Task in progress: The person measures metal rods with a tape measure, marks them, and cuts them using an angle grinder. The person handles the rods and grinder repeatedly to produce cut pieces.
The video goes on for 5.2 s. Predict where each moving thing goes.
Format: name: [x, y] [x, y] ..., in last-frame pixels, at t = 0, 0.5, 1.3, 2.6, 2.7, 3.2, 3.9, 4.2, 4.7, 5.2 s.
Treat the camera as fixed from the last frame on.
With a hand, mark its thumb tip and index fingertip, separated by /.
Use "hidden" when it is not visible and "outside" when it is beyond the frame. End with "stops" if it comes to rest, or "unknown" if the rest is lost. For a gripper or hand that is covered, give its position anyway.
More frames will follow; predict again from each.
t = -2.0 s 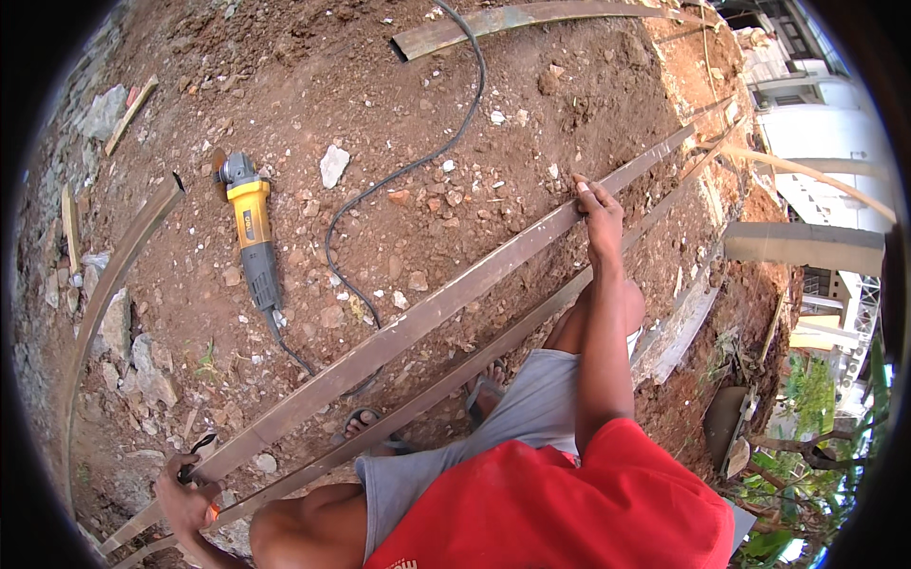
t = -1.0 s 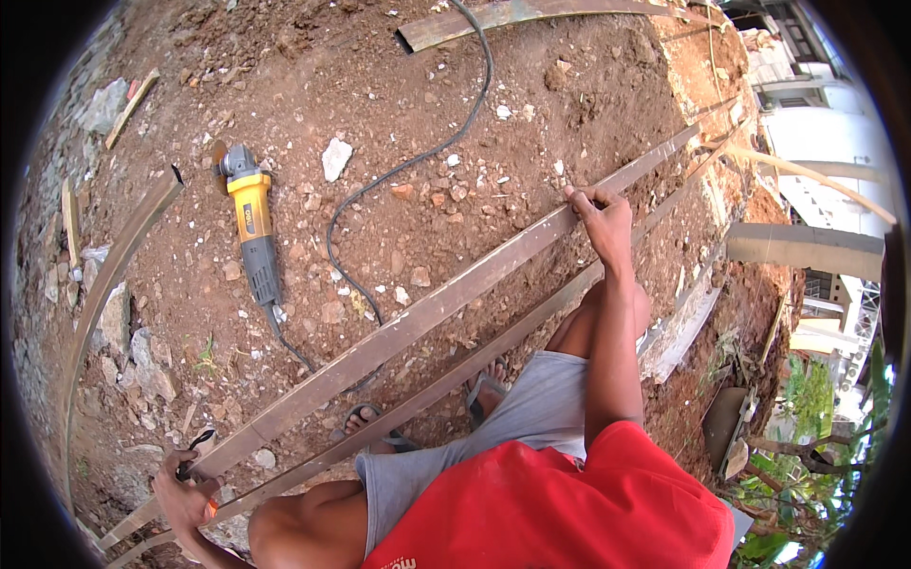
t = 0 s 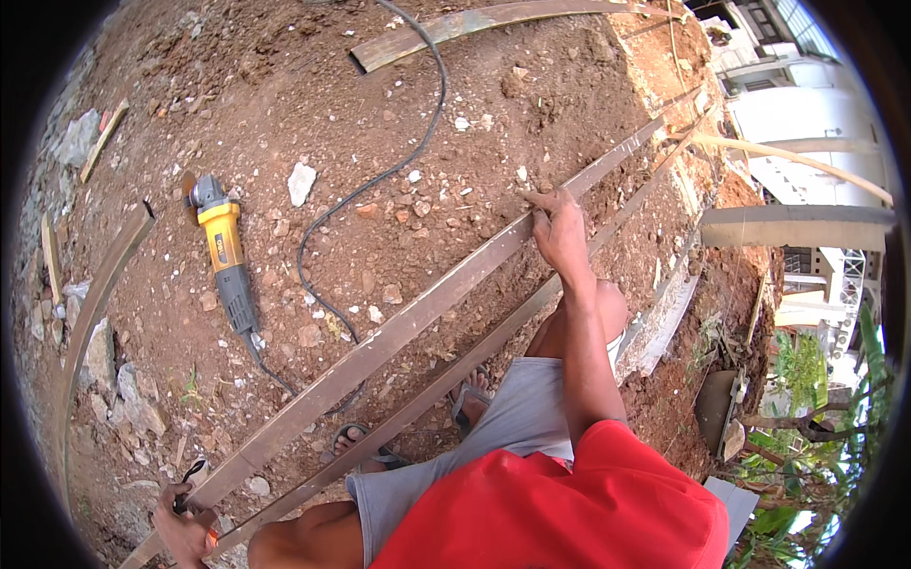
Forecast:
orange tape measure with yellow blade: [209, 538] outside hidden hidden hidden [855, 303] [824, 207] [804, 194] [824, 201] [757, 163]
left hand: [208, 513]/[183, 492] [182, 513]/[150, 486] outside unknown
right hand: [543, 212]/[529, 191] [556, 180]/[554, 177] [807, 505]/[794, 488] [809, 294]/[801, 283] [804, 272]/[794, 262] [831, 221]/[826, 218] [813, 175]/[807, 169] [796, 169]/[791, 166] [770, 152]/[765, 148] [766, 133]/[760, 131]

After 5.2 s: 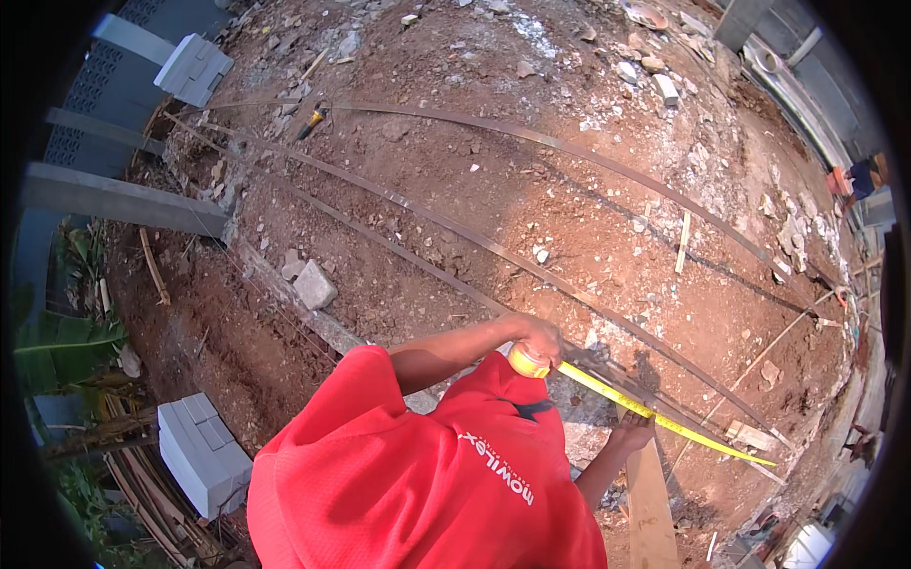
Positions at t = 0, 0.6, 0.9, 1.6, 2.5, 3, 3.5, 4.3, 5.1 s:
orange tape measure with yellow blade: [528, 361] [576, 335] [505, 309] [617, 372] [669, 396] [680, 398] [677, 400] [684, 399] [675, 395]
left hand: [543, 374]/[549, 370] [605, 335]/[598, 331] [548, 317]/[537, 314] [595, 357]/[584, 361] [635, 373]/[626, 377] [656, 381]/[646, 384] [656, 383]/[648, 385] [660, 382]/[648, 384] [647, 376]/[638, 379]
right hand: [657, 419]/[654, 408] [700, 401]/[695, 398] [711, 418]/[711, 419] [741, 427]/[743, 425] [760, 442]/[761, 442] [764, 442]/[766, 442] [761, 441]/[763, 440] [763, 443]/[765, 442] [759, 438]/[759, 438]

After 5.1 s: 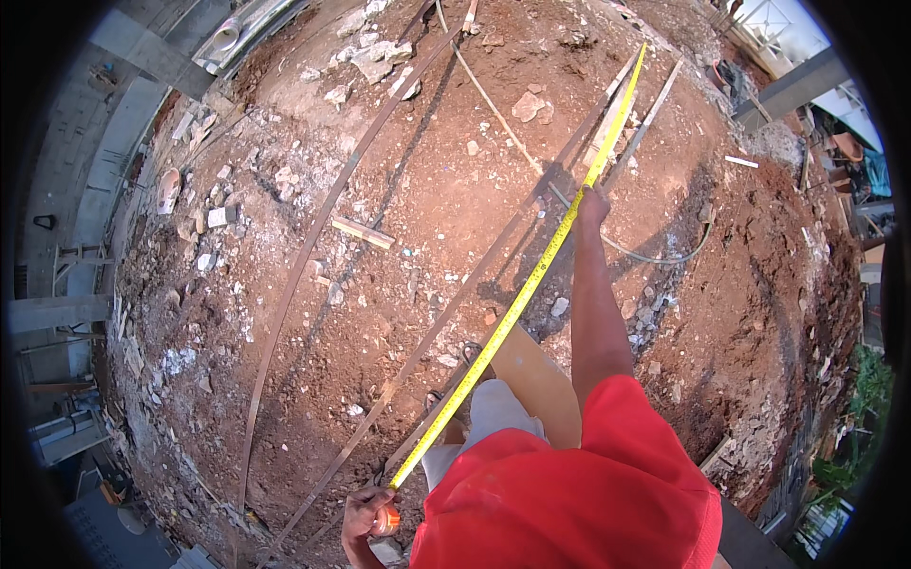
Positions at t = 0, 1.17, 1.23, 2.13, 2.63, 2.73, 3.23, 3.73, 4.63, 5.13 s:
orange tape measure with yellow blade: [383, 519] [395, 528] [405, 535] [354, 551] [331, 551] [326, 553] [301, 566] [290, 566] outside outside
left hand: [389, 495]/[394, 497] [392, 518]/[397, 515] [394, 520]/[398, 515] outside outside outside outside outside outside outside
right hand: [585, 186]/[588, 178] [535, 264]/[529, 264] [535, 267]/[528, 265] [428, 387]/[434, 380] [421, 396]/[425, 387] [412, 401]/[418, 392] [380, 445]/[382, 435] [353, 476]/[358, 470] [316, 520]/[318, 515] [282, 542]/[283, 536]

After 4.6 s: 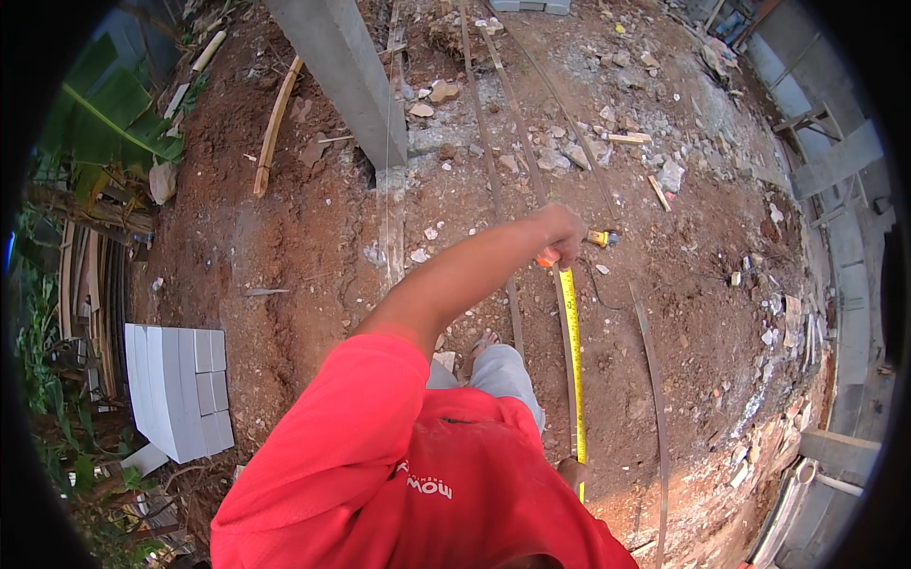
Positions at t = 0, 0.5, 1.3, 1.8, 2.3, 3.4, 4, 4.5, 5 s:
orange tape measure with yellow blade: [548, 256] [538, 180] [545, 195] [531, 209] [533, 213] [526, 212] [528, 216] [512, 230] [510, 230]
left hand: [558, 267]/[553, 248] [565, 190]/[561, 180] [557, 211]/[553, 210] [542, 222]/[538, 220] [533, 221]/[529, 217] [527, 221]/[526, 217] [530, 225]/[530, 221] stops
right hand: [565, 464]/[566, 468] [594, 430]/[594, 423] [539, 311]/[536, 310] [548, 341]/[540, 341] [560, 340]/[549, 343] [551, 361]/[548, 356] [556, 366]/[554, 362] [558, 373]/[554, 368] [555, 376]/[554, 370]

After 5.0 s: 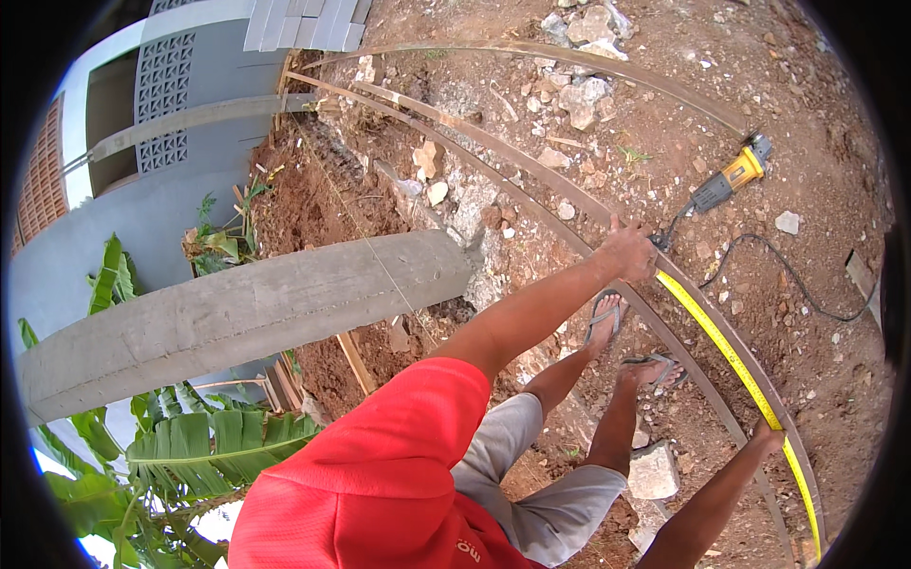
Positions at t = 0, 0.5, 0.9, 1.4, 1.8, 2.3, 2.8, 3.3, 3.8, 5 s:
orange tape measure with yellow blade: [632, 273] [524, 187] [424, 117] [410, 112] [413, 106] [415, 114] [368, 122] [323, 134] [310, 140] [493, 388]
left hand: [652, 276]/[648, 260] [552, 187]/[549, 180] [449, 109]/[446, 110] [423, 101]/[421, 103] [426, 97]/[422, 102] [409, 101]/[405, 102] [362, 107]/[358, 106] [318, 127]/[311, 126] [307, 127]/[303, 130] [532, 390]/[526, 385]
right hand: [789, 428]/[789, 408] [749, 383]/[755, 356] [627, 225]/[623, 207] [567, 183]/[567, 185] [615, 212]/[623, 222] [751, 356]/[751, 347] [724, 320]/[723, 305] [677, 261]/[678, 254] [662, 240]/[644, 239] [702, 489]/[699, 506]

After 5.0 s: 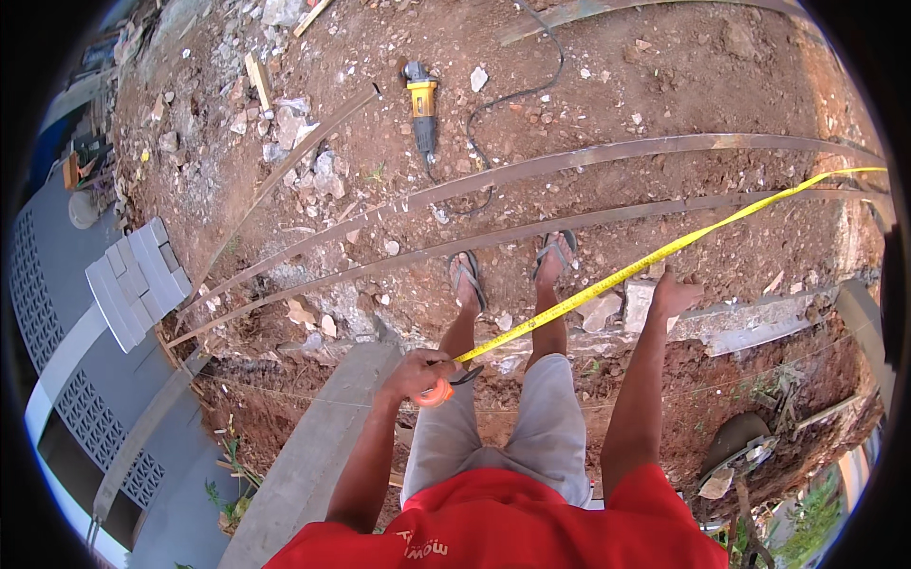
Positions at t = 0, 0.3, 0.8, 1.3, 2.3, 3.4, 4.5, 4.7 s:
orange tape measure with yellow blade: [433, 391] [485, 347] [505, 349] [506, 357] [405, 392] [408, 419] [482, 252] [484, 256]
flat white stone: [478, 78] [478, 78] [482, 82] [525, 138] [652, 258] hidden hidden hidden
left hand: [453, 366]/[452, 368] [495, 321]/[493, 325] [518, 327]/[517, 325] [521, 332]/[518, 334] [425, 377]/[432, 381] [429, 394]/[436, 395] [506, 236]/[509, 237] [511, 237]/[512, 236]
right hand: [674, 266]/[691, 275] [570, 180]/[574, 178] [492, 80]/[503, 64] [530, 139]/[536, 128] [639, 287]/[662, 305] [636, 305]/[622, 301] [619, 207]/[604, 207] [617, 217]/[599, 215]

